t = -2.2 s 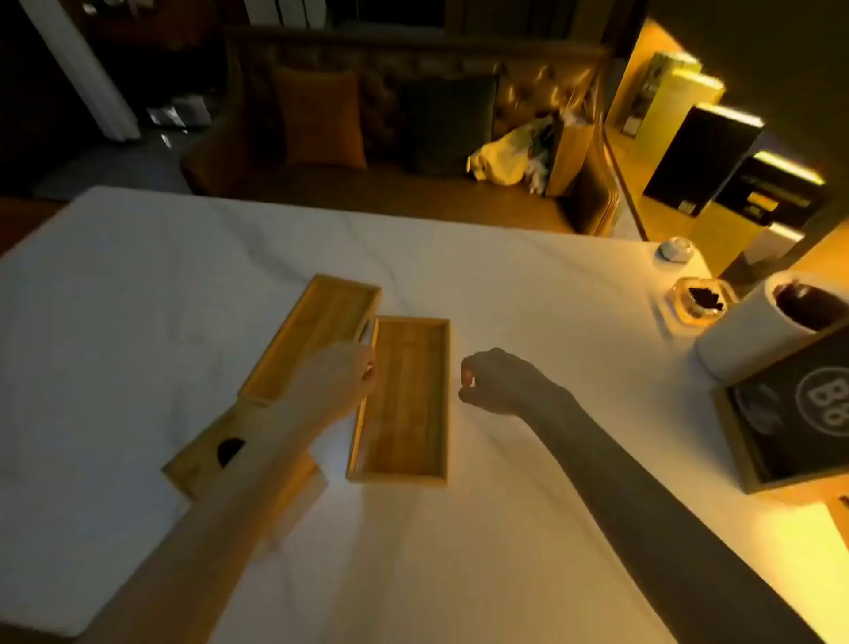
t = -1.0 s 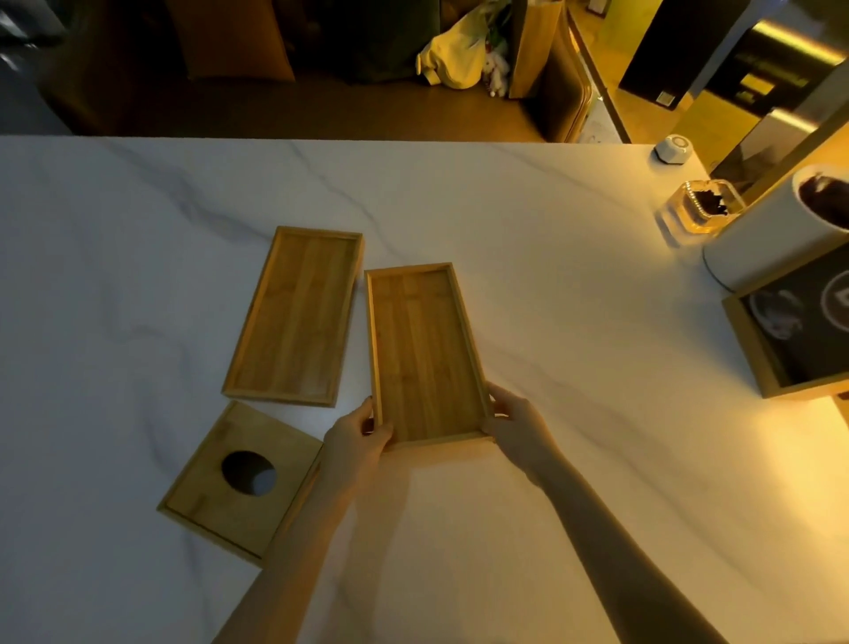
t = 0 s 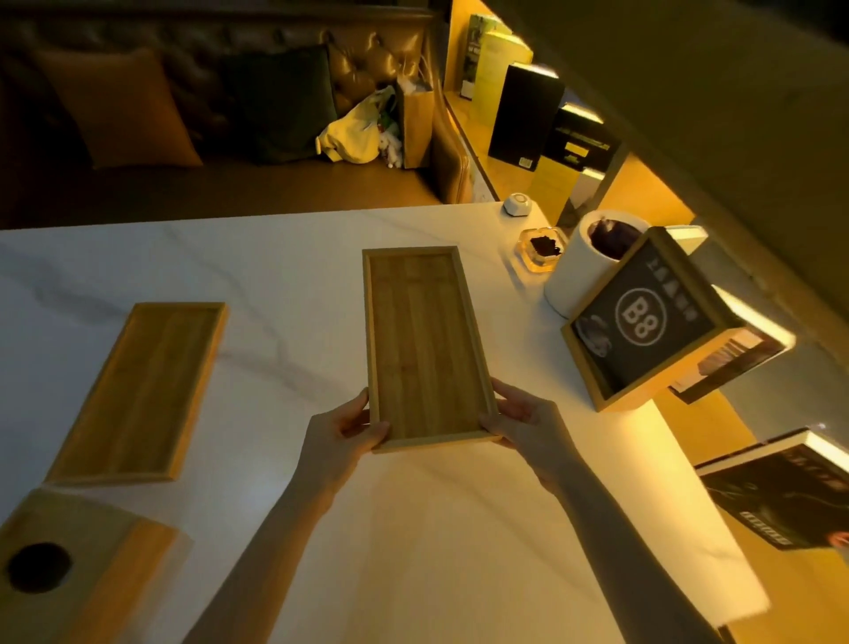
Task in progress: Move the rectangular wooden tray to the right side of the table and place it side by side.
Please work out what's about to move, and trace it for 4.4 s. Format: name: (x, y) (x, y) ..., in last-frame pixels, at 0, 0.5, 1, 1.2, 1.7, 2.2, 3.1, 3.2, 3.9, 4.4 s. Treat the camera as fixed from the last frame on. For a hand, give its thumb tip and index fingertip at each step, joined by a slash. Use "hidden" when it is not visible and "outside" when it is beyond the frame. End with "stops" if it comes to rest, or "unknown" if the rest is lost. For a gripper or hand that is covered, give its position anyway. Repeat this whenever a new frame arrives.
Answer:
rectangular wooden tray: (423, 343) (508, 334) (517, 339) (518, 340) (517, 342) (518, 343) (524, 344) stops
left hand: (387, 420)/(388, 385) (484, 393)/(471, 370) (492, 386)/(482, 366) (492, 387)/(481, 365) (496, 390)/(486, 373) (499, 394)/(485, 372) (512, 419)/(502, 390) (513, 419)/(503, 390) (527, 426)/(509, 390) (459, 399)/(450, 380)
right hand: (480, 414)/(482, 377) (563, 393)/(555, 365) (566, 390)/(562, 367) (566, 391)/(564, 368) (577, 397)/(575, 390) (570, 402)/(571, 390) (567, 436)/(568, 413) (570, 434)/(569, 413) (563, 450)/(568, 418) (483, 393)/(487, 393)

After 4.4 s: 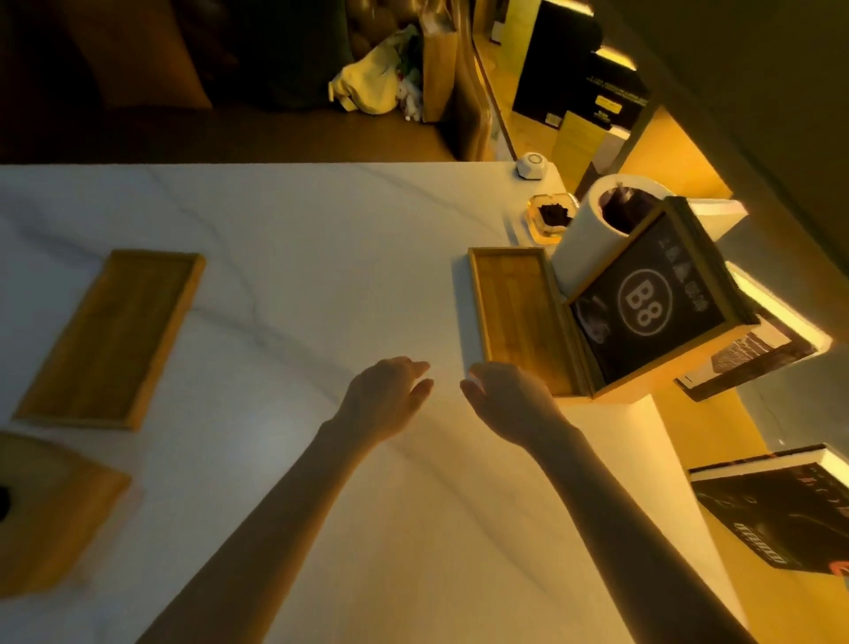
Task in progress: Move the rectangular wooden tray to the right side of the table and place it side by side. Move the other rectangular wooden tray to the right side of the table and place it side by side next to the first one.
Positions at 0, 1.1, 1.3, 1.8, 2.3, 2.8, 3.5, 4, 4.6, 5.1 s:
rectangular wooden tray: (118, 337) (155, 338) (154, 338) (151, 316) (259, 287) (393, 297) (424, 317) (427, 321) stops
left hand: (433, 377)/(429, 355) (47, 392)/(45, 392) (41, 386)/(64, 379) (21, 368)/(44, 344) (141, 354)/(156, 323) (325, 351)/(328, 325) (379, 363)/(377, 342) (384, 372)/(381, 346) (386, 384)/(377, 356) (399, 410)/(384, 377)
right hand: (460, 373)/(468, 373) (118, 407)/(160, 375) (117, 392)/(138, 371) (122, 374)/(152, 359) (259, 368)/(285, 344) (426, 374)/(432, 356) (466, 378)/(470, 365) (469, 383)/(470, 370) (474, 386)/(475, 374) (449, 427)/(456, 396)

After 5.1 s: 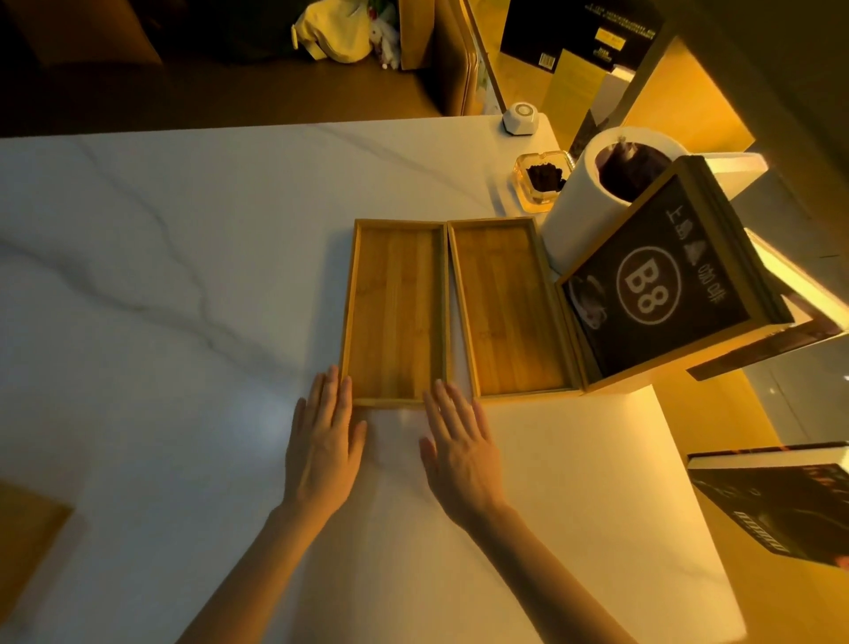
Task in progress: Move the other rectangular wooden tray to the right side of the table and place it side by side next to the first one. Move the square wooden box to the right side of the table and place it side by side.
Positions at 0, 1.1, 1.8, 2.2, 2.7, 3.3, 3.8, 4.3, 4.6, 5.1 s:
square wooden box with oval hole: (24, 538) (24, 538) (24, 538) (24, 538) (24, 538) (23, 514) (39, 504) (139, 421) (283, 394) (484, 428)
left hand: (362, 418)/(345, 379) (387, 435)/(357, 389) (387, 437)/(362, 391) (382, 440)/(364, 388) (149, 442)/(155, 449) outside outside outside (95, 427)/(108, 453) (412, 440)/(402, 451)
right hand: (418, 433)/(427, 396) (436, 443)/(451, 406) (441, 451)/(456, 405) (442, 429)/(450, 385) (256, 388)/(277, 397) outside/(11, 482) outside (32, 500)/(88, 464) (239, 467)/(283, 420) (529, 491)/(554, 456)

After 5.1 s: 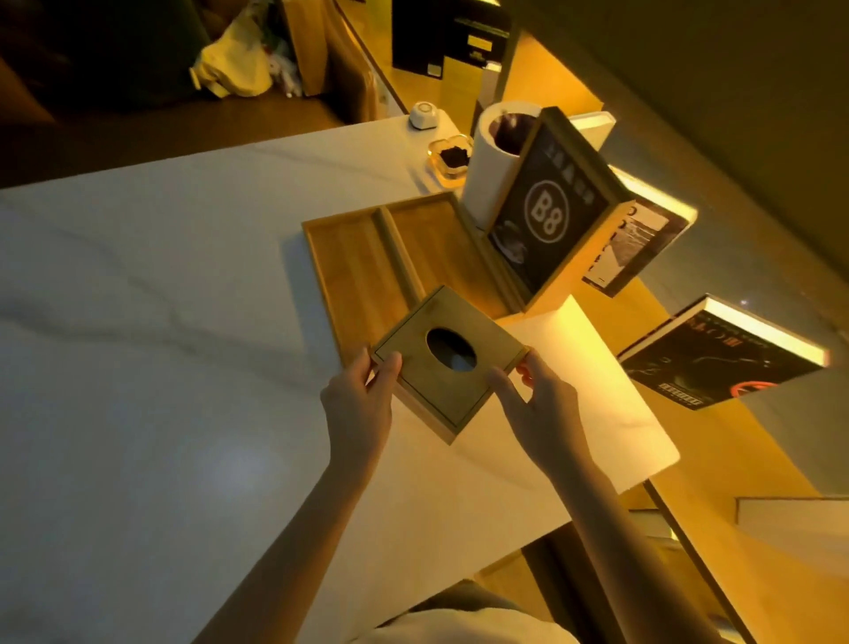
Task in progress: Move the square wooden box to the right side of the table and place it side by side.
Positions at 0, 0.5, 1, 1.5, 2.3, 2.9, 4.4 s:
square wooden box with oval hole: (450, 360) (508, 388) (505, 388) (506, 384) (506, 381) (517, 367) (550, 334)
left hand: (393, 352)/(388, 369) (485, 372)/(458, 352) (490, 380)/(462, 360) (547, 403)/(497, 354) (540, 399)/(501, 343) (542, 388)/(516, 335) (575, 354)/(545, 305)
right hand: (491, 366)/(504, 341) (572, 386)/(579, 364) (577, 389)/(583, 369) (577, 393)/(598, 365) (558, 419)/(576, 379) (555, 406)/(574, 366) (592, 367)/(606, 329)

